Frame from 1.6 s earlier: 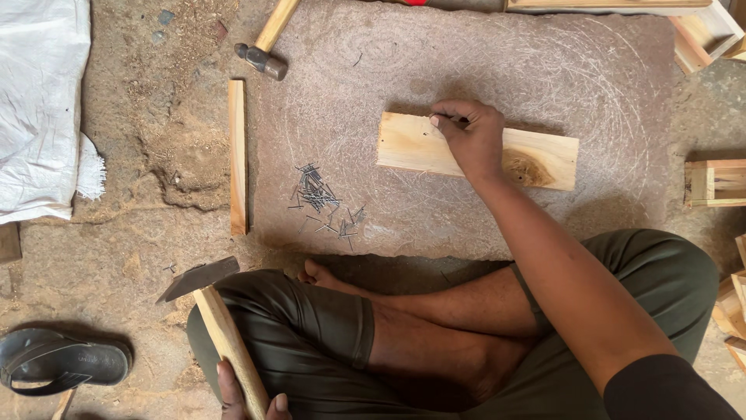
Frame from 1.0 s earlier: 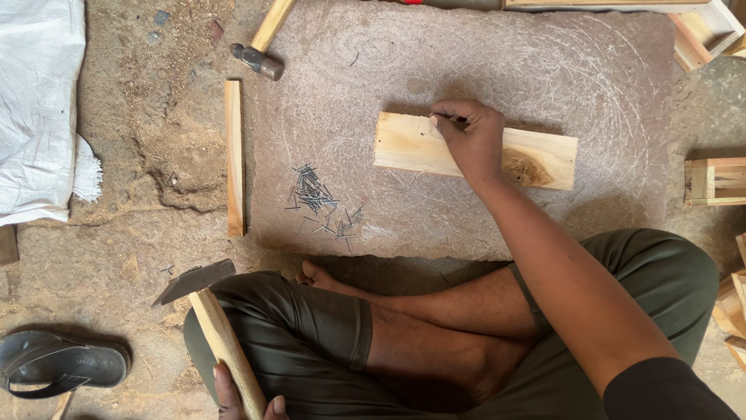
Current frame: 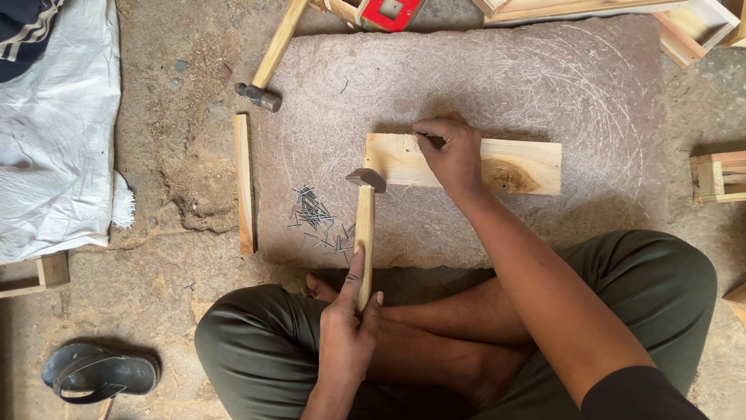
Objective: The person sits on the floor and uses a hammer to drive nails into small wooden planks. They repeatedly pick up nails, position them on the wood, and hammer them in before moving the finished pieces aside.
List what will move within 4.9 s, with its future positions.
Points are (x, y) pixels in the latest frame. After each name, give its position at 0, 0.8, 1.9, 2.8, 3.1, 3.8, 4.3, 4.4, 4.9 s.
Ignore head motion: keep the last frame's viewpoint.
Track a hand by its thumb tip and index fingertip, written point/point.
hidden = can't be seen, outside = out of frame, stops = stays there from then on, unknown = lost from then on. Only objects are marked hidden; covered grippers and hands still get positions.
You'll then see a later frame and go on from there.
cross-peen hammer with wooden handle: (365, 228) (364, 227) (363, 234) (406, 152) (390, 152) (394, 206) (408, 111) (418, 140) (407, 180)
left hand: (378, 297)/(355, 247) (379, 293)/(356, 244) (377, 299)/(353, 251) (392, 235)/(394, 181) (383, 235)/(383, 180) (391, 275)/(385, 224) (401, 233)/(397, 183) (406, 232)/(407, 175) (399, 238)/(402, 187)
right hand: (418, 135)/(418, 125) (415, 137)/(415, 129) (413, 139)/(411, 131) (415, 138)/(429, 115) (413, 137)/(431, 114) (427, 200)/(451, 133) stops

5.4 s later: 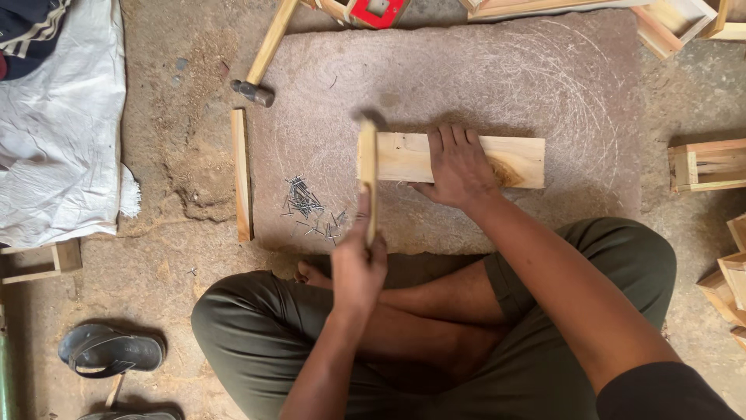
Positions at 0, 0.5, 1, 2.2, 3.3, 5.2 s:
cross-peen hammer with wooden handle: (368, 169) (350, 181) (229, 344) (254, 319) (249, 320) (230, 328)
shallow wooden box with a dark knot: (451, 160) (451, 160) (434, 217) (435, 248) (421, 171) (423, 170)
left hand: (375, 228)/(367, 188) (367, 265)/(347, 223) (271, 376)/(229, 365) (291, 380)/(256, 356) (284, 380)/(250, 353) (261, 363)/(220, 341)
right hand: (413, 188)/(438, 127) (413, 190)/(434, 132) (445, 184)/(389, 196) (418, 224)/(428, 227) (375, 193)/(369, 156) (401, 174)/(399, 167)

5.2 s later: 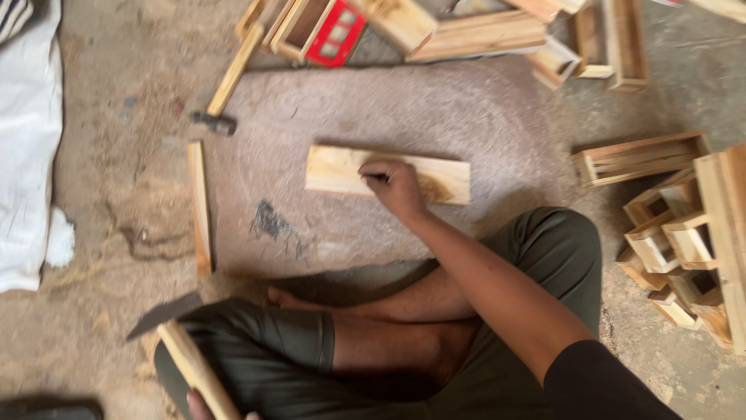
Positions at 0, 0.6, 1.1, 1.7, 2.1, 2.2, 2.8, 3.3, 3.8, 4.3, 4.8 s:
cross-peen hammer with wooden handle: (191, 362) (194, 367) (192, 369) (193, 361) (277, 291) (310, 247) (309, 220) (303, 225) (309, 225) (336, 193) (328, 220)
small steel nail: (361, 174) (342, 179) (342, 179) (339, 182) (340, 183) (339, 185) (340, 181) (336, 180) (337, 181) stops
left hand: (235, 395)/(178, 382) (249, 409)/(193, 384) (250, 412)/(191, 386) (255, 413)/(198, 389) (311, 356)/(272, 318) (330, 315)/(304, 271) (330, 280)/(305, 237) (325, 285)/(298, 241) (327, 287)/(307, 244) (338, 272)/(329, 232) (334, 281)/(323, 234)
right hand: (364, 178)/(361, 171) (344, 182)/(342, 174) (343, 181)/(342, 173) (340, 181)/(339, 180) (343, 183)/(345, 165) (343, 185)/(347, 164) (341, 183)/(344, 175) (340, 182)/(343, 175) (339, 183)/(342, 174) (341, 187)/(347, 164) (339, 189)/(348, 163)

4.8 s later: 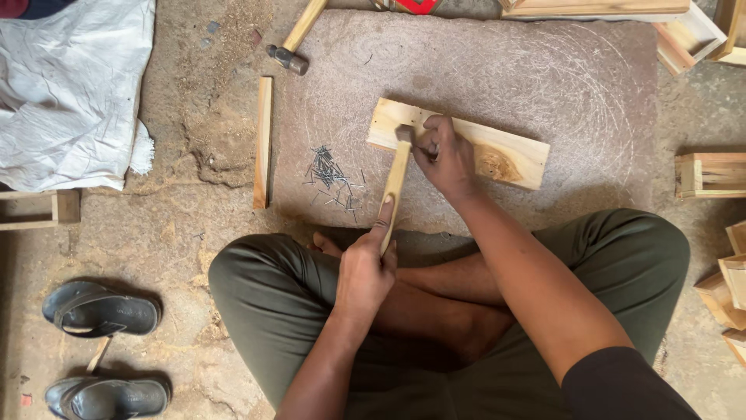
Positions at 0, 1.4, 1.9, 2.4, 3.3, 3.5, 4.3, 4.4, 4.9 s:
cross-peen hammer with wooden handle: (395, 181) (457, 110) (465, 95) (405, 165) (271, 302) (273, 301) (263, 304) (255, 305) (255, 307)
left hand: (389, 244)/(387, 194) (434, 191)/(443, 142) (439, 196)/(446, 155) (406, 246)/(396, 206) (304, 358)/(268, 335) (305, 366)/(268, 338) (298, 361)/(256, 336) stops
right hand: (414, 148)/(430, 122) (461, 141)/(497, 90) (458, 138)/(494, 89) (460, 139)/(497, 90) (424, 126)/(454, 108) (411, 147)/(433, 103) (366, 183)/(365, 178) (362, 186)/(366, 177) (372, 197)/(367, 195)

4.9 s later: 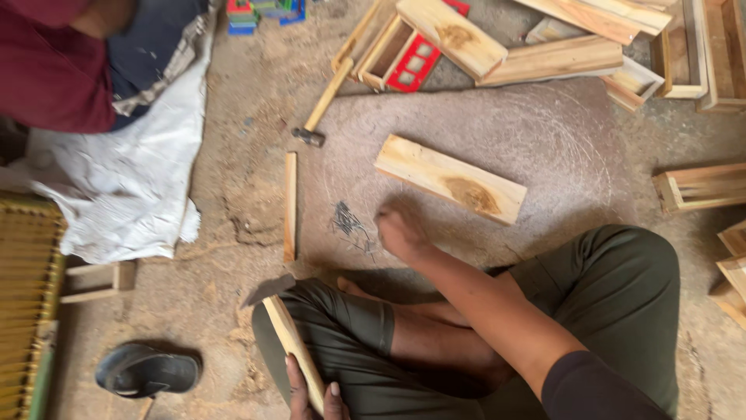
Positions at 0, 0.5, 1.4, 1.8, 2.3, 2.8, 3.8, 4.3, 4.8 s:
cross-peen hammer with wooden handle: (288, 334) (282, 337) (280, 325) (281, 322) (283, 318) (286, 316) (341, 292) (451, 204) (421, 222)
shallow wooden box with a dark knot: (450, 178) (450, 178) (432, 162) (422, 160) stops
left hand: (328, 382)/(288, 361) (326, 389)/(284, 369) (321, 378)/(279, 358) (321, 374)/(275, 353) (328, 367)/(283, 342) (329, 364)/(284, 338) (374, 348)/(341, 313) (445, 261)/(444, 216) (427, 272)/(414, 230)
right hand: (386, 227)/(382, 226) (393, 222)/(391, 222) (458, 193)/(453, 182) (467, 182)/(464, 172) (459, 184)/(460, 177) (458, 185)/(459, 180) (457, 187)/(458, 181) (458, 185)/(467, 171) (457, 183)/(463, 176)

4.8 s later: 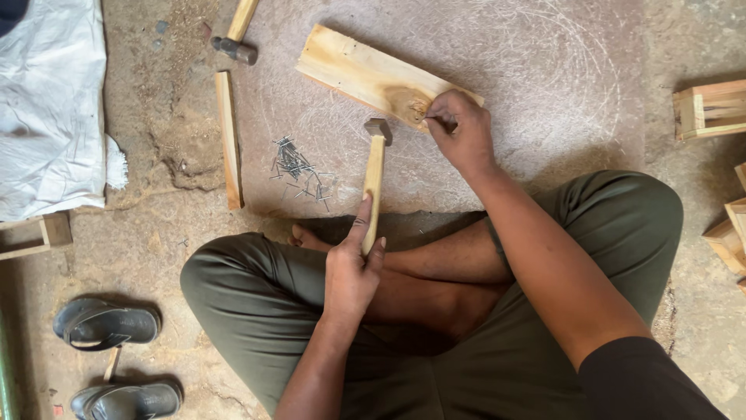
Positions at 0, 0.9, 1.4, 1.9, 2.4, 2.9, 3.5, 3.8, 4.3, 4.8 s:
cross-peen hammer with wooden handle: (373, 181) (398, 149) (407, 146) (373, 179) (386, 182) (414, 139) (393, 124) (416, 152) (359, 187) (227, 303)
left hand: (380, 241)/(363, 193) (391, 221)/(389, 170) (394, 231)/(392, 181) (379, 245)/(363, 197) (389, 240)/(378, 190) (411, 203)/(405, 152) (401, 214)/(387, 182) (417, 217)/(410, 169) (383, 259)/(355, 218) (268, 357)/(227, 333)
right hand: (427, 119)/(434, 111) (421, 124)/(441, 104) (423, 126)/(444, 106) (422, 143)/(458, 76) (424, 130)/(457, 70) (426, 130)/(459, 67) (427, 127)/(455, 66) (428, 127)/(455, 66) (424, 130)/(453, 71) (436, 102)/(409, 132)

